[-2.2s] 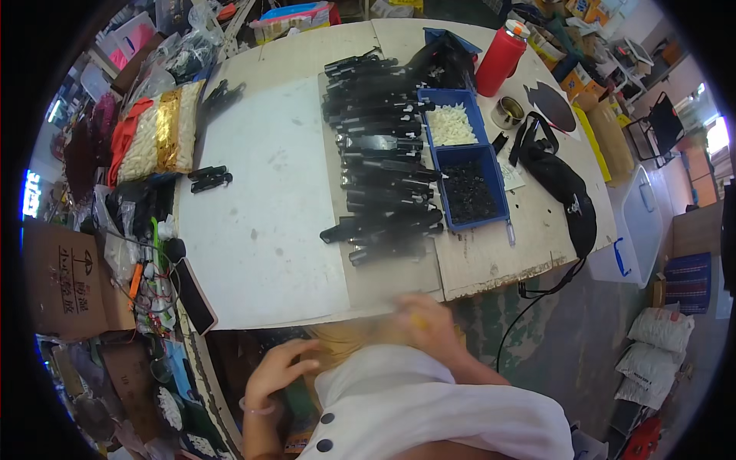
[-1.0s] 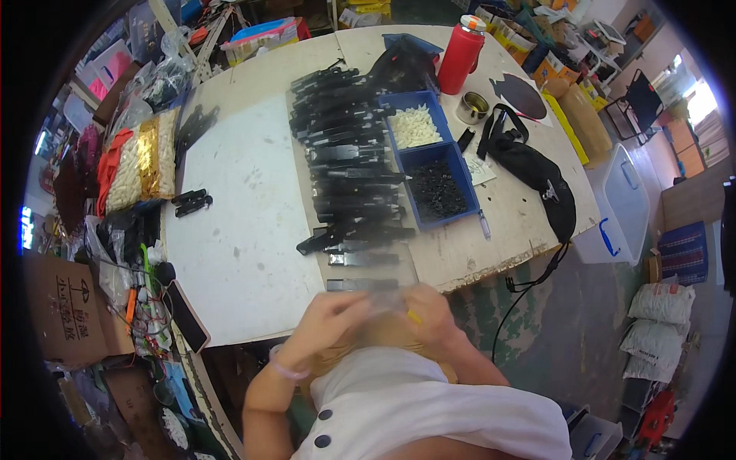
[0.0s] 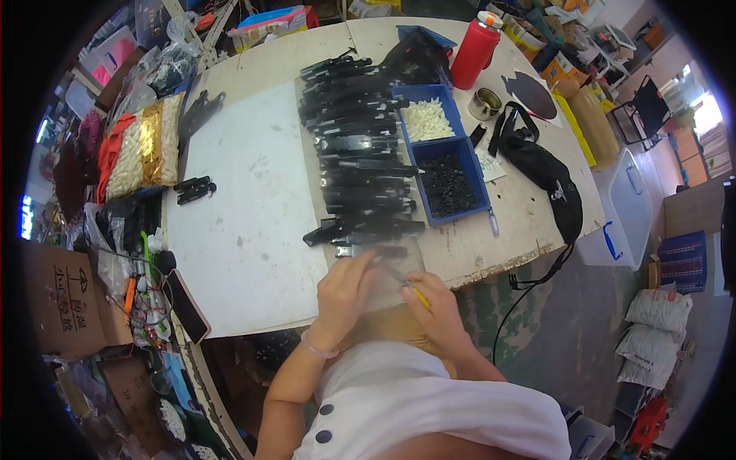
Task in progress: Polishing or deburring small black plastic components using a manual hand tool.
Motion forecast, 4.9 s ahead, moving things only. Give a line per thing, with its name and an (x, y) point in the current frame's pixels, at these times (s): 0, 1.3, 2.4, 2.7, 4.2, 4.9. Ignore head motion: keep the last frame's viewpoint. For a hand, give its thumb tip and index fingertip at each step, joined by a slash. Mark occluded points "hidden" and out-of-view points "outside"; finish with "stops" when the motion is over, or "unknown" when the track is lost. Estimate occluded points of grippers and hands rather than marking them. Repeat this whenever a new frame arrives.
yellow-handled hand tool: (411, 287) (411, 273) (435, 267) (449, 278) (437, 268) (415, 270)
black plastic component: (337, 231) (358, 240) hidden hidden hidden hidden
black plastic component: (373, 251) (373, 251) (373, 251) (356, 253) hidden hidden
left hand: (372, 272)/(371, 255) (360, 244)/(354, 227) (350, 326)/(355, 303) (390, 272)/(402, 260) (360, 314)/(362, 296) (381, 256)/(377, 238)
right hand: (407, 292)/(407, 285) (406, 279)/(408, 271) (428, 276)/(422, 291) (444, 282)/(437, 294) (434, 278)/(424, 288) (409, 277)/(411, 268)

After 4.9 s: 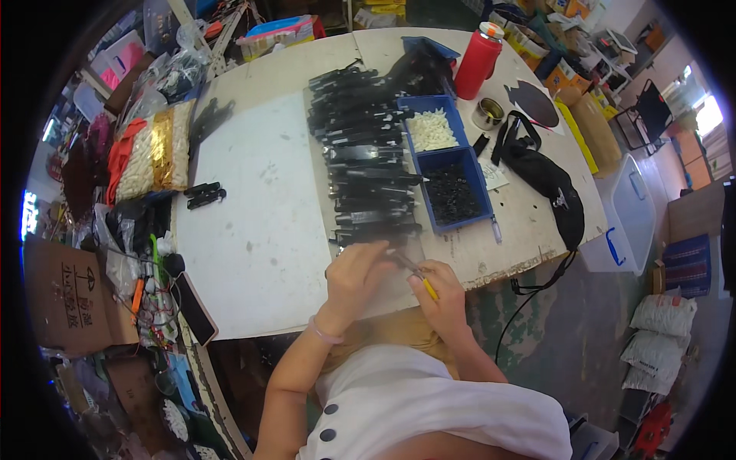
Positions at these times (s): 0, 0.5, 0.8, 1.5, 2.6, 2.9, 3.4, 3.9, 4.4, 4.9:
yellow-handled hand tool: (420, 276) (374, 334) (429, 294) (411, 281) (440, 283) (407, 285) (369, 335) (384, 313) (436, 288) (409, 275)
black plastic component: (370, 251) (333, 346) hidden hidden hidden hidden hidden hidden hidden hidden
black plastic component: hidden hidden hidden hidden (352, 267) (360, 276) (329, 354) (299, 365) hidden hidden
black plastic component: hidden (360, 243) (360, 243) (360, 243) (360, 243) (360, 243) (360, 243) (360, 243) (347, 242) (362, 264)
left hand: (387, 262)/(383, 245) (337, 336)/(346, 342) (333, 350)/(340, 341) (378, 264)/(376, 245) (393, 276)/(404, 262) (374, 276)/(372, 257) (337, 338)/(348, 352) (306, 361)/(315, 362) (386, 263)/(395, 246) (374, 266)/(376, 252)
right hand: (414, 282)/(416, 274) (367, 340)/(376, 329) (417, 295)/(414, 294) (404, 283)/(407, 279) (436, 284)/(430, 288) (402, 290)/(405, 286) (369, 345)/(377, 332) (380, 319)/(383, 306) (426, 290)/(423, 291) (400, 279)/(407, 275)

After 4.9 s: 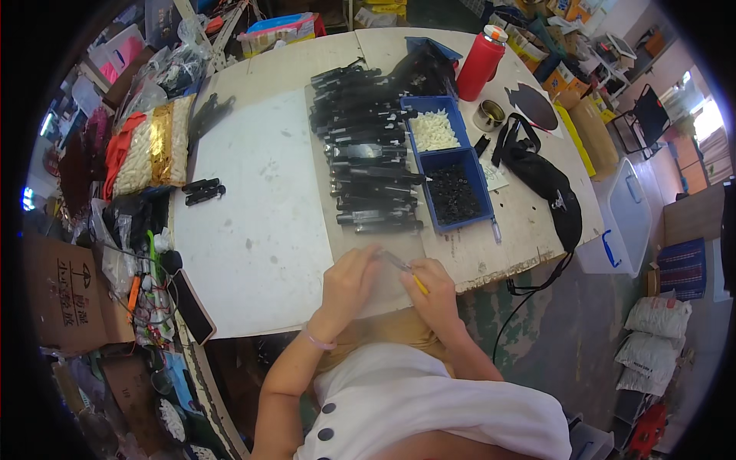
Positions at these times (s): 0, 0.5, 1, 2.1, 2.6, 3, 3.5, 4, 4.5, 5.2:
yellow-handled hand tool: (411, 274) (366, 333) (425, 299) (387, 303) (423, 262) (451, 275) (391, 264) (385, 280) (351, 333) (458, 282)
black plastic component: (366, 262) (312, 361) hidden hidden hidden hidden hidden hidden hidden hidden
black plastic component: (385, 227) (385, 227) (389, 223) (349, 305) hidden hidden hidden hidden hidden hidden
black plastic component: hidden hidden hidden (372, 269) (372, 269) (362, 271) (320, 261) (340, 275) (303, 354) hidden
black plastic component: hidden hidden hidden (389, 231) (389, 231) (389, 231) (389, 231) (389, 231) (389, 231) (400, 248)
left hand: (376, 265)/(378, 251) (320, 352)/(335, 359) (383, 236)/(394, 217) (350, 302)/(349, 320) (355, 307)/(359, 294) (402, 267)/(405, 252) (336, 257)/(325, 242) (350, 273)/(345, 258) (313, 350)/(321, 352) (414, 259)/(420, 248)
right hand: (402, 277)/(409, 274) (375, 343)/(380, 326) (411, 303)/(415, 293) (379, 313)/(392, 307) (408, 272)/(407, 271) (443, 278)/(438, 282) (387, 272)/(391, 267) (379, 289)/(387, 283) (352, 346)/(356, 326) (452, 287)/(444, 296)

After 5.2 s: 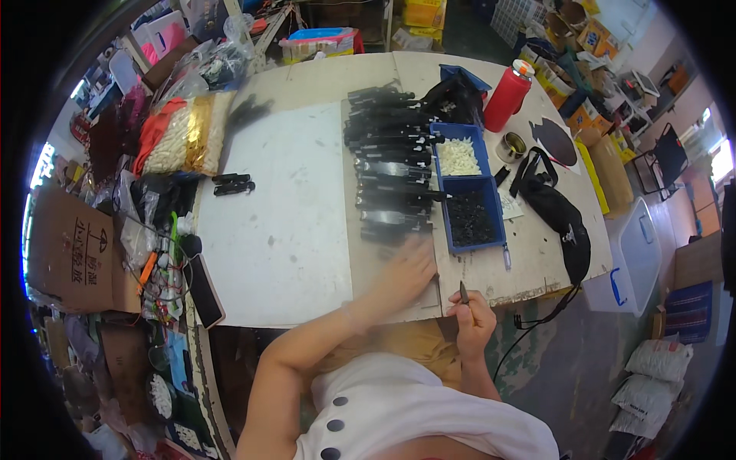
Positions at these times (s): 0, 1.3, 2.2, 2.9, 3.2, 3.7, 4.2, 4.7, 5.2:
yellow-handled hand tool: (465, 299) (385, 303) (351, 330) (456, 297) (418, 283) (378, 321) (418, 278) (460, 272) (395, 271)
black plastic component: hidden (334, 294) (308, 342) hidden hidden hidden hidden hidden hidden
black plastic component: hidden (387, 258) (387, 258) (393, 266) (381, 264) (340, 331) hidden hidden hidden
black plastic component: hidden (391, 239) (391, 239) (391, 239) (391, 239) (391, 239) (391, 239) (394, 265) (354, 262)
left hand: (425, 275)/(433, 265) (347, 292)/(344, 282) (315, 340)/(323, 342) (403, 278)/(406, 263) (387, 269)/(389, 253) (349, 324)/(350, 339) (361, 298)/(365, 279) (416, 273)/(412, 260) (371, 263)/(363, 249)
right hand: (458, 303)/(450, 312) (376, 311)/(381, 304) (354, 342)/(364, 333) (449, 297)/(446, 299) (415, 286)/(419, 281) (374, 330)/(380, 323) (412, 285)/(411, 288) (458, 279)/(452, 294) (392, 278)/(396, 272)

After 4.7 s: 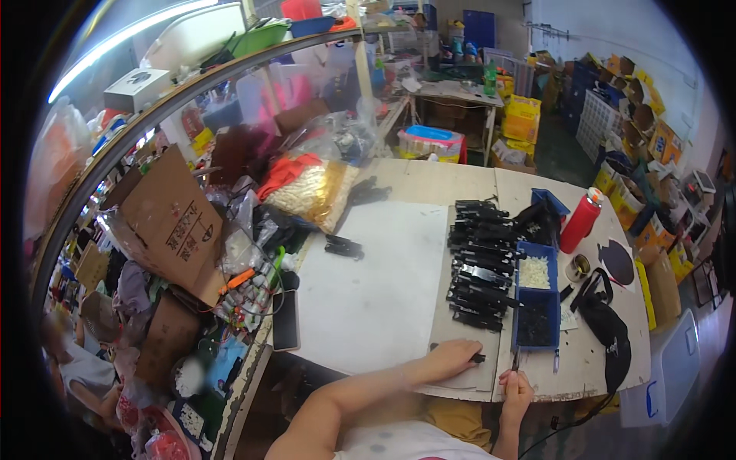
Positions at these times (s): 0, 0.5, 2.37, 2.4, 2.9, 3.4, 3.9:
yellow-handled hand tool: (514, 368) (462, 355) (473, 362) (470, 361) (431, 390) (490, 381) (500, 355)
black plastic component: (460, 353) (434, 338) hidden hidden hidden hidden hidden
black plastic component: hidden hidden (439, 341) (436, 339) (327, 401) hidden hidden
left hand: (476, 364)/(476, 352) (447, 343)/(444, 330) (451, 343)/(454, 331) (449, 344)/(451, 332) (352, 400)/(353, 394) (496, 322)/(508, 303) (480, 308)/(484, 295)
right hand: (511, 373)/(502, 386) (458, 360)/(463, 357) (467, 363)/(472, 361) (465, 363)/(471, 361) (424, 397)/(430, 390) (480, 383)/(479, 385) (494, 360)/(497, 357)

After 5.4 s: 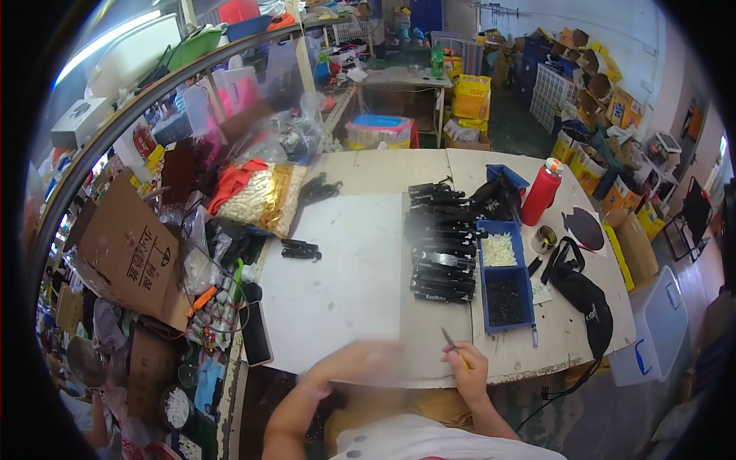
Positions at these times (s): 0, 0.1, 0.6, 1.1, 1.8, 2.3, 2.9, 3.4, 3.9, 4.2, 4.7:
yellow-handled hand tool: (454, 347) (461, 353) (480, 354) (444, 335) (386, 400) (478, 358) (448, 359) (404, 401) (464, 367) (478, 374) (444, 355)
black plastic component: hidden hidden (433, 333) (413, 314) (346, 407) hidden hidden hidden hidden hidden hidden
black plastic component: hidden hidden hidden hidden (425, 336) (423, 338) (411, 342) (363, 394) hidden hidden hidden
black plastic component: hidden hidden hidden hidden (428, 311) (428, 311) (428, 311) (428, 311) (428, 311) (433, 305) (414, 330)
left hand: (390, 362)/(400, 348) (440, 311)/(446, 288) (441, 309)/(440, 292) (418, 318)/(420, 302) (353, 402)/(359, 407) (432, 354)/(440, 341) (421, 346)/(423, 333) (369, 399)/(379, 396) (415, 354)/(423, 337) (449, 312)/(451, 299) (421, 336)/(421, 326)
right hand: (446, 356)/(443, 359) (451, 360)/(448, 362) (476, 363)/(471, 366) (439, 339)/(443, 336) (387, 406)/(396, 400) (476, 363)/(470, 370) (445, 363)/(448, 359) (395, 407)/(402, 395) (457, 367)/(454, 376) (469, 374)/(466, 377) (435, 358)/(442, 353)

